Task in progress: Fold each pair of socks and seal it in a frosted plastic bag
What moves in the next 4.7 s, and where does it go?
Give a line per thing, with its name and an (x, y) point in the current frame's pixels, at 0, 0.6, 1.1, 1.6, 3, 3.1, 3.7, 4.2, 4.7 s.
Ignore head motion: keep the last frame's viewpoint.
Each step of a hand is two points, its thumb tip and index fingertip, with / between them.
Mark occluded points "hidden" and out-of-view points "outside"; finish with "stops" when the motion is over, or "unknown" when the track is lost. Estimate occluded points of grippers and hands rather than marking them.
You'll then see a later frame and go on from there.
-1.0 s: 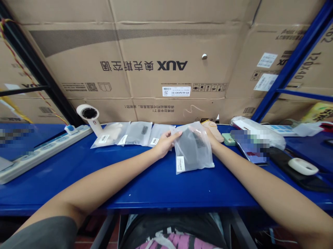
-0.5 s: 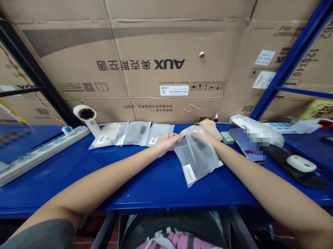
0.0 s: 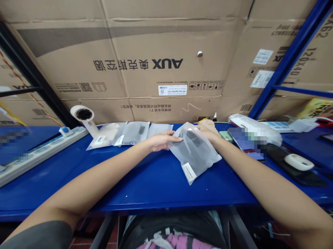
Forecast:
frosted bag with black socks: (194, 151) (179, 133) (179, 133) (179, 135) (179, 146) (176, 151) (163, 155) stops
left hand: (184, 140)/(184, 138) (174, 126)/(175, 126) (174, 128)/(175, 125) (170, 123)/(172, 127) (175, 132)/(175, 131) (174, 134)/(174, 132) (166, 131)/(168, 133) (183, 137)/(186, 140) (182, 132)/(183, 136)
right hand: (185, 130)/(187, 131) (187, 127)/(186, 126) (185, 136)/(183, 129) (183, 135)/(182, 129) (195, 120)/(193, 122) (189, 133)/(191, 136) (171, 156)/(167, 157) (167, 170)/(150, 164) (167, 166)/(160, 161)

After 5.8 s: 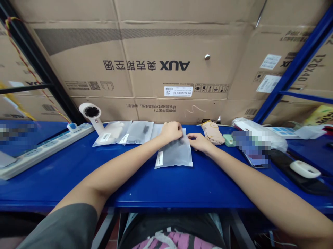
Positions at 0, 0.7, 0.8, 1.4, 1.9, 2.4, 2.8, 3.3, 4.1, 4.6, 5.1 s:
frosted bag with black socks: (174, 149) (183, 141) (182, 143) (183, 144) (179, 141) (180, 140) (185, 143) (189, 145) (181, 124) (183, 136) (174, 140)
left hand: (179, 131)/(182, 132) (184, 139)/(180, 134) (185, 142)/(181, 134) (177, 132)/(177, 133) (176, 131)/(174, 131) (178, 134)/(176, 132) (184, 144)/(182, 135) (189, 154)/(187, 136) (173, 127)/(169, 121) (174, 132)/(172, 127) (184, 125)/(186, 120)
right hand: (180, 141)/(182, 141) (183, 134)/(182, 129) (182, 135)/(182, 132) (182, 141)/(182, 140) (177, 143)/(176, 139) (181, 137)/(180, 134) (183, 135)/(184, 134) (187, 131)/(188, 132) (194, 121)/(197, 124) (193, 123)/(193, 125) (187, 128)/(186, 132)

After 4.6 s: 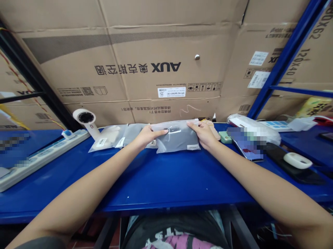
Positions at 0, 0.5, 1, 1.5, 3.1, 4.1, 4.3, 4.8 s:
frosted bag with black socks: (177, 136) (169, 141) (169, 143) (180, 133) (130, 131) (130, 133) (126, 132) (126, 132)
frosted plastic bag with label: (152, 143) (152, 143) (152, 143) (152, 143) (152, 143) (157, 142) (164, 151) (160, 151)
beige socks with yellow trim: (212, 129) (212, 129) (212, 129) (212, 129) (212, 129) (212, 129) (212, 129) (205, 129)
left hand: (169, 133)/(167, 128) (178, 125)/(180, 120) (186, 126)/(183, 127) (165, 119)/(162, 123) (128, 125)/(122, 112) (144, 128)/(139, 121) (165, 138)/(163, 134) (166, 150)/(171, 140)
right hand: (187, 122)/(187, 124) (182, 128)/(181, 132) (185, 129)/(189, 135) (197, 118)/(199, 128) (170, 156)/(161, 148) (174, 146)/(170, 147) (177, 139)/(176, 142) (202, 138)/(202, 133)

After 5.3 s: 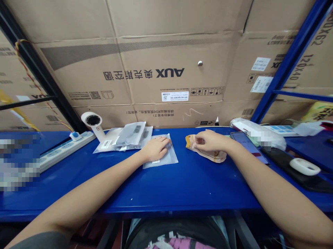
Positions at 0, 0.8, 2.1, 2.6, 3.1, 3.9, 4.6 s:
frosted plastic bag with label: (161, 151) (161, 151) (161, 150) (160, 151) (162, 151) (173, 151) (173, 151)
beige socks with yellow trim: (207, 149) (202, 150) (201, 149) (201, 150) (199, 149) (194, 144) (194, 142)
left hand: (165, 148)/(171, 145) (170, 151)/(175, 149) (171, 151)/(174, 149) (171, 151)/(175, 149) (176, 151)/(173, 154) (184, 127)/(184, 129) (182, 130)/(180, 140)
right hand: (196, 146)/(201, 146) (188, 141)/(190, 144) (185, 144)/(191, 144) (186, 147)/(191, 144) (184, 145)/(192, 138) (185, 136)/(186, 134) (193, 130)/(190, 129)

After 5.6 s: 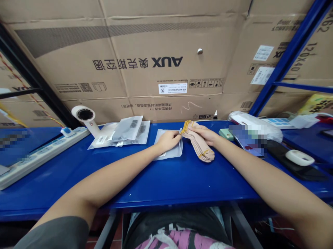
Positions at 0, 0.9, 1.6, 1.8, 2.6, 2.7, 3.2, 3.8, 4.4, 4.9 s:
frosted plastic bag with label: (169, 145) (169, 143) (175, 143) (175, 133) (181, 126) (184, 120) (184, 116) (179, 117) (184, 123) (184, 125)
beige socks with yellow trim: (198, 142) (195, 146) (200, 160) (196, 152) (199, 152) (192, 142) (188, 138) (183, 138) (188, 129) (186, 128)
left hand: (180, 135)/(179, 142) (176, 130)/(175, 135) (189, 136)/(186, 139) (190, 137)/(187, 139) (199, 140)/(197, 140) (191, 132)/(190, 127) (184, 126)/(186, 120) (177, 122)/(181, 123) (183, 127)/(185, 125) (186, 128)/(189, 128)
right hand: (187, 128)/(187, 129) (182, 136)/(183, 136) (185, 146)/(187, 144) (184, 131)/(186, 134) (189, 128)/(189, 125) (190, 124)/(190, 121) (185, 129)/(184, 123) (183, 141)/(178, 126) (188, 127)/(189, 125) (183, 131)/(187, 125)

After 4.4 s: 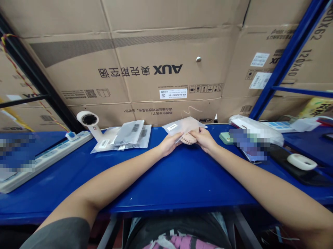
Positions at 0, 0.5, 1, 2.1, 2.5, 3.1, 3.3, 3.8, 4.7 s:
frosted plastic bag with label: (184, 127) (184, 130) (185, 128) (187, 128) (189, 130) (188, 132) (190, 129) (195, 129) (195, 131)
beige socks with yellow trim: (188, 133) (187, 132) (186, 128) (188, 126) (190, 128) (189, 129) (192, 127) (197, 127) (197, 128)
left hand: (183, 131)/(185, 129) (186, 132)/(189, 132) (187, 136)/(189, 133) (189, 135)/(191, 133) (189, 135)/(187, 129) (186, 133)/(188, 130) (184, 132)/(182, 128) (188, 134)/(188, 131) (182, 131)/(187, 133)
right hand: (188, 131)/(190, 129) (183, 135)/(188, 129) (184, 136)/(184, 133) (180, 138)/(182, 132) (182, 135)/(183, 128) (181, 135)/(180, 127) (181, 136)/(182, 126) (183, 131)/(184, 125) unknown

